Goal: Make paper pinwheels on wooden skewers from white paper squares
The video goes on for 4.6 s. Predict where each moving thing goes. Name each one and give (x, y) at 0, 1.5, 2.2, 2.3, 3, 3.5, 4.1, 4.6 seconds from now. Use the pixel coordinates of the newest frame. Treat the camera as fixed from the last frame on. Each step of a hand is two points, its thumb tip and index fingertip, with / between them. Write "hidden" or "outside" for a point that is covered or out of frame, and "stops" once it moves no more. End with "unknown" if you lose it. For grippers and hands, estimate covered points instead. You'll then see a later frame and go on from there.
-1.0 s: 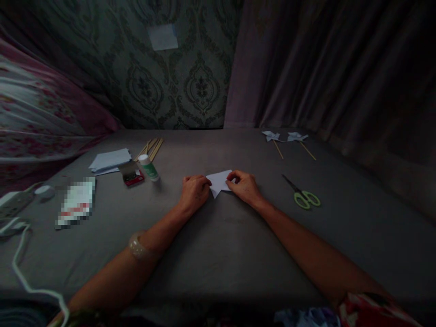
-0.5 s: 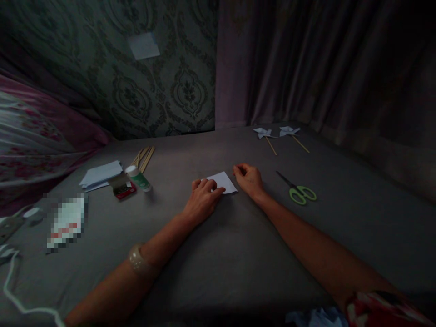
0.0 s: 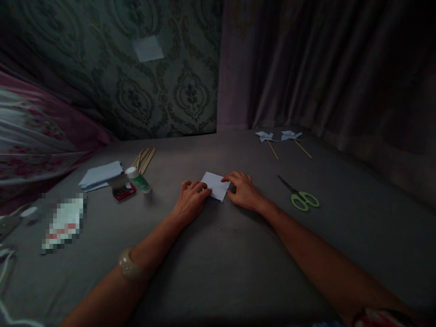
left hand: (206, 194)/(213, 193) (210, 199)/(209, 201) (211, 198)/(212, 200) stops
right hand: (230, 190)/(221, 182) (217, 194)/(217, 197) (216, 190)/(218, 194) (216, 190)/(218, 194) (216, 189)/(217, 193) (219, 188)/(218, 190) (221, 194)/(213, 194) (218, 194)/(213, 196)

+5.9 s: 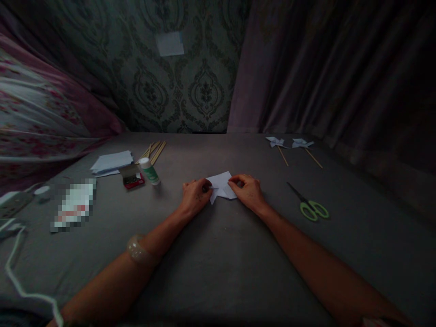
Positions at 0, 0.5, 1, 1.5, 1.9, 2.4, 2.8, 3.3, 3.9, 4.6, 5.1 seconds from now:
left hand: (210, 190)/(212, 186) (205, 183)/(207, 182) (205, 179)/(210, 177) (211, 188)/(214, 189) (213, 191)/(216, 191) (212, 194)/(216, 195) (212, 190)/(216, 192) (212, 190)/(217, 192) (213, 199)/(218, 200) stops
right hand: (230, 183)/(228, 183) (233, 191)/(224, 185) (228, 195)/(222, 194) (224, 198)/(220, 196) (219, 199)/(217, 196) (218, 198)/(216, 199) (217, 197)/(216, 197) (218, 197)/(215, 198) (219, 204)/(216, 206) (221, 198)/(220, 202) (223, 193)/(222, 196)

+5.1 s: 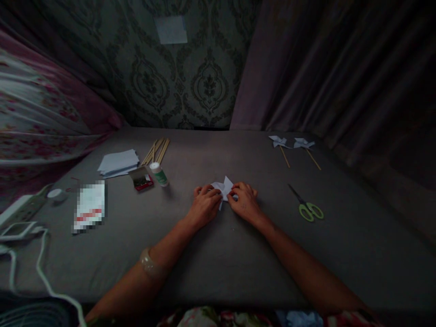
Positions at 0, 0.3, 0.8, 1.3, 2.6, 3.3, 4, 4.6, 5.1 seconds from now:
left hand: (221, 201)/(224, 199) (221, 201)/(224, 200) (221, 202)/(225, 200) (221, 202)/(226, 199) (220, 202)/(226, 200) (220, 202)/(225, 200) (220, 202)/(225, 201) (210, 192)/(213, 192) (208, 191)/(211, 191)
right hand: (229, 195)/(228, 198) (229, 195)/(228, 198) (227, 194)/(228, 197) (227, 194)/(227, 196) (227, 193)/(228, 195) (230, 198)/(223, 195) (228, 199)/(222, 197) (226, 196)/(224, 198) (234, 188)/(225, 188)

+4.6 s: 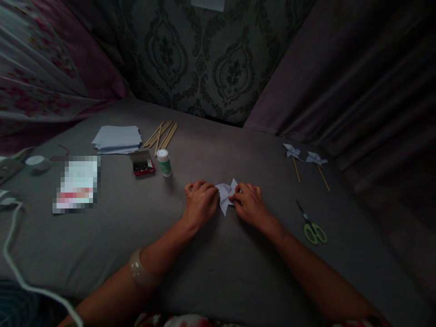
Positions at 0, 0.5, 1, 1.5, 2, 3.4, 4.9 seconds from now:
white paper being folded into a pinwheel: (227, 195) (229, 194) (226, 194) (225, 195) (226, 193) (231, 185) (234, 184)
left hand: (218, 193)/(220, 193) (215, 191)/(217, 191) (215, 192)/(217, 192) (215, 194)/(218, 194) (218, 195)/(218, 196) (220, 175)/(221, 174) (231, 194)/(231, 193)
right hand: (233, 199)/(229, 201) (242, 192)/(232, 190) (236, 200)/(227, 197) (231, 198)/(227, 201) (232, 196)/(227, 199) (243, 196)/(236, 189) (235, 200)/(233, 193)

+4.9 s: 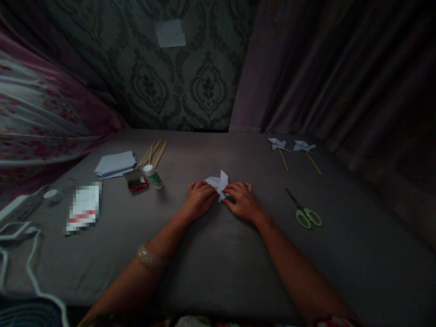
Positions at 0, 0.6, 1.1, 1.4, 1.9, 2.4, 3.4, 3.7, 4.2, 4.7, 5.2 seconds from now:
left hand: (217, 194)/(219, 194) (213, 198)/(216, 198) (216, 205)/(218, 206) (216, 205)/(217, 207) (216, 204)/(218, 205) (215, 203)/(219, 202) (214, 203)/(221, 199) (214, 204)/(221, 200) (214, 204)/(221, 201) (215, 204)/(220, 201) (216, 191)/(222, 191)
right hand: (223, 200)/(221, 193) (220, 202)/(221, 204) (221, 201)/(221, 204) (221, 198)/(221, 201) (221, 194)/(221, 198) (222, 194)/(222, 197) (222, 193)/(222, 196) (222, 193)/(222, 196) (222, 193)/(222, 195) (224, 196)/(217, 193) (222, 195)/(216, 194)

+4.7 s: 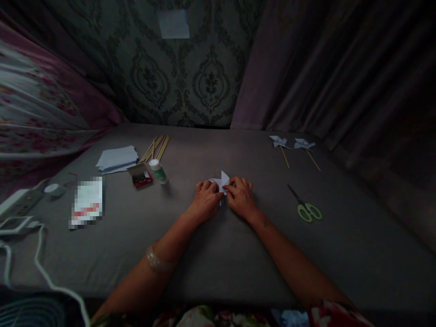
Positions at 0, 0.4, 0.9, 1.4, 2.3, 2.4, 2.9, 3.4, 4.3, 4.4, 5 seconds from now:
left hand: (220, 198)/(225, 196) (221, 186)/(226, 186) (252, 180)/(247, 186) (248, 179)/(244, 185) (207, 183)/(210, 180) (207, 183)/(211, 180) (202, 180)/(205, 177) (210, 185)/(213, 185) (218, 197)/(222, 195) stops

